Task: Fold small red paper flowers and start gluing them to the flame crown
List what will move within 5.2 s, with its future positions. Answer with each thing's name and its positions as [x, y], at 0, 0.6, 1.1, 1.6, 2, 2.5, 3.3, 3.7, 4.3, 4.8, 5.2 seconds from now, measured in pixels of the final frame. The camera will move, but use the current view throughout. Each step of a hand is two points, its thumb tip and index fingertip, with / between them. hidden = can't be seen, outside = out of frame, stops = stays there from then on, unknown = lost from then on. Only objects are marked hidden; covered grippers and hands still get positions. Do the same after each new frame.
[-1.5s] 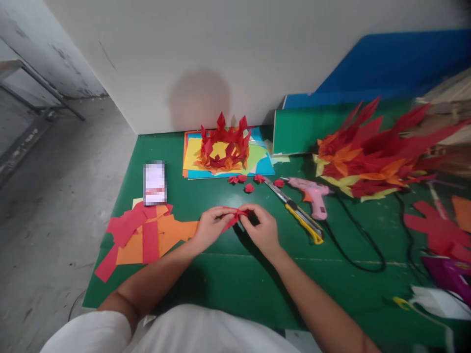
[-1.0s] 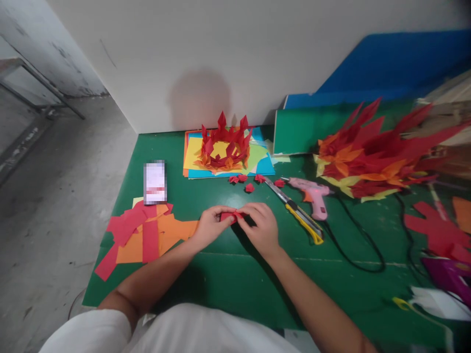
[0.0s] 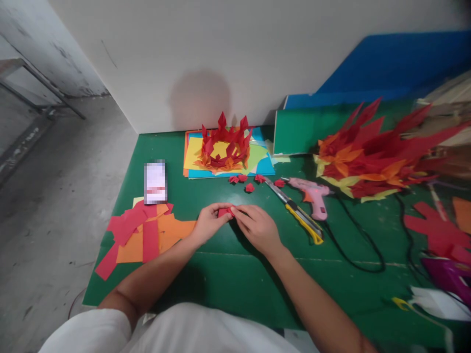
small folded red paper piece: [226, 213] [225, 213] [232, 214] [231, 223] [233, 217] [230, 209] stops
left hand: [235, 214]/[233, 207] [231, 210]/[230, 203] [234, 215]/[224, 200] [237, 217]/[228, 204] [230, 212]/[227, 211] [227, 207]/[227, 200] [230, 212]/[230, 203] [230, 216]/[233, 206] [230, 218]/[236, 207] [229, 217]/[234, 207] [228, 217]/[232, 205]
right hand: [238, 216]/[229, 210] [238, 216]/[226, 209] [237, 213]/[237, 210] [238, 213]/[238, 218] [235, 214]/[241, 219] [229, 224]/[237, 215] [234, 219]/[234, 217] [235, 216]/[234, 215] stops

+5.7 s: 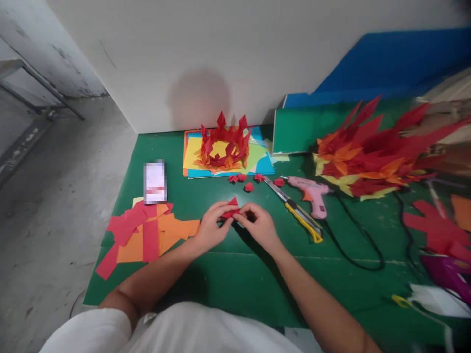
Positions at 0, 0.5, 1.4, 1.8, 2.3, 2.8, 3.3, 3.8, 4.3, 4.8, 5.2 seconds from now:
right hand: [234, 213]/[240, 217] [236, 211]/[240, 218] [234, 213]/[241, 219] [234, 215]/[242, 219] [235, 215]/[239, 219] [233, 216]/[241, 221] [235, 215]/[235, 214] [237, 214]/[235, 210] [237, 217]/[234, 209] [242, 210]/[242, 212] [241, 213]/[243, 216]

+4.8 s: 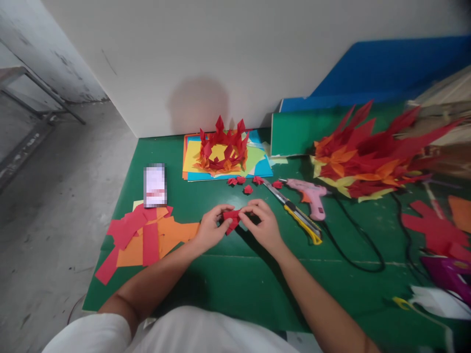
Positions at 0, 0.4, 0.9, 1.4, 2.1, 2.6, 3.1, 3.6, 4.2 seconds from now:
left hand: [230, 219]/[233, 209] [235, 221]/[234, 212] [232, 219]/[230, 211] [235, 217]/[225, 213] [233, 213]/[221, 207] [231, 208]/[230, 206] [233, 216]/[232, 214] [235, 221]/[237, 214] [235, 221]/[237, 216]
right hand: [241, 213]/[241, 215] [241, 216]/[243, 218] [237, 217]/[241, 217] [239, 217]/[245, 213] [237, 220]/[232, 221] [234, 226]/[230, 221] [235, 222]/[231, 223] [235, 218]/[236, 221] [234, 217]/[237, 222]

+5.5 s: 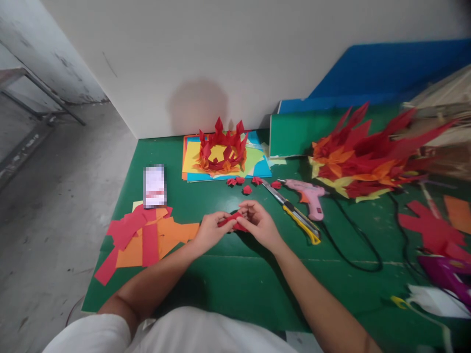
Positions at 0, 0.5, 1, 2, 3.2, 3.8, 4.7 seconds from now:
small folded red paper piece: [234, 222] [229, 217] [228, 216] [229, 216] [231, 217] [234, 217] [227, 212]
left hand: [236, 220]/[234, 221] [234, 213]/[227, 217] [233, 210]/[227, 217] [234, 211]/[225, 219] [237, 218]/[230, 221] [235, 218]/[231, 218] [221, 205]/[227, 206]
right hand: [237, 217]/[240, 208] [238, 219]/[237, 219] [235, 221]/[229, 219] [234, 223]/[229, 223] [236, 216]/[236, 216] [237, 217]/[240, 221] [228, 225]/[230, 213]

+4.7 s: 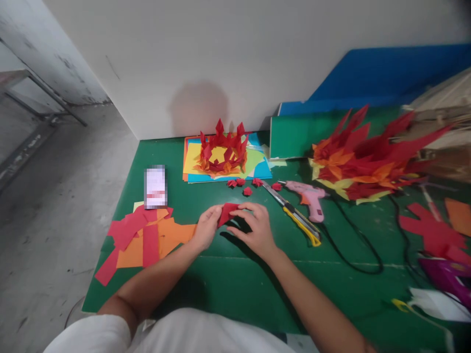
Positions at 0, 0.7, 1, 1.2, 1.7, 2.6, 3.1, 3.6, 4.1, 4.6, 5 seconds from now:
small folded red paper piece: [227, 213] [231, 216] [231, 217] [231, 218] [233, 217] [229, 220] [228, 219] [227, 218] [226, 217] [229, 216] [229, 222]
left hand: [222, 206]/[228, 207] [230, 211]/[230, 208] [231, 212]/[230, 213] [230, 211]/[231, 212] [233, 215]/[231, 214] [233, 215]/[232, 214] [237, 222]/[234, 214] [238, 223]/[233, 211] [235, 219]/[231, 211] [235, 218]/[229, 204] [237, 221]/[227, 220]
right hand: [228, 226]/[231, 214] [243, 216]/[239, 214] [244, 217]/[239, 213] [243, 217]/[239, 215] [246, 218]/[239, 215] [237, 217]/[235, 217] [236, 219]/[232, 218] [238, 221]/[227, 216] [244, 223]/[227, 214] [241, 219]/[235, 208] [237, 219]/[240, 224]

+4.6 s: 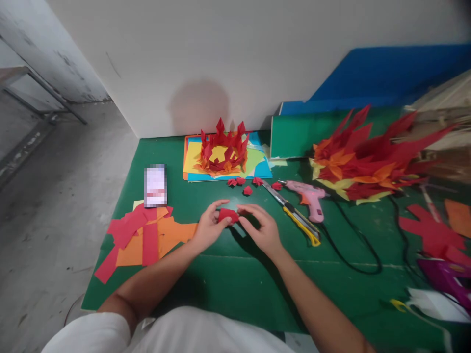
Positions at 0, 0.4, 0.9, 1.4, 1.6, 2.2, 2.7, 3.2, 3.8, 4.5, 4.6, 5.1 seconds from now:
left hand: [235, 217]/[229, 204] [237, 221]/[227, 219] [236, 217]/[231, 217] [237, 221]/[232, 217] [233, 214]/[229, 212] [227, 210]/[222, 208] [230, 212]/[230, 210] [234, 216]/[231, 210] [234, 218]/[233, 211] stops
right hand: [241, 218]/[236, 208] [238, 219]/[240, 223] [241, 215]/[237, 220] [239, 216]/[240, 222] [242, 214]/[242, 209] [234, 221]/[238, 223] [236, 221]/[242, 224] [237, 219]/[236, 218] [236, 219]/[236, 220] [235, 219]/[232, 219] [234, 220]/[232, 221] [235, 217]/[239, 220]

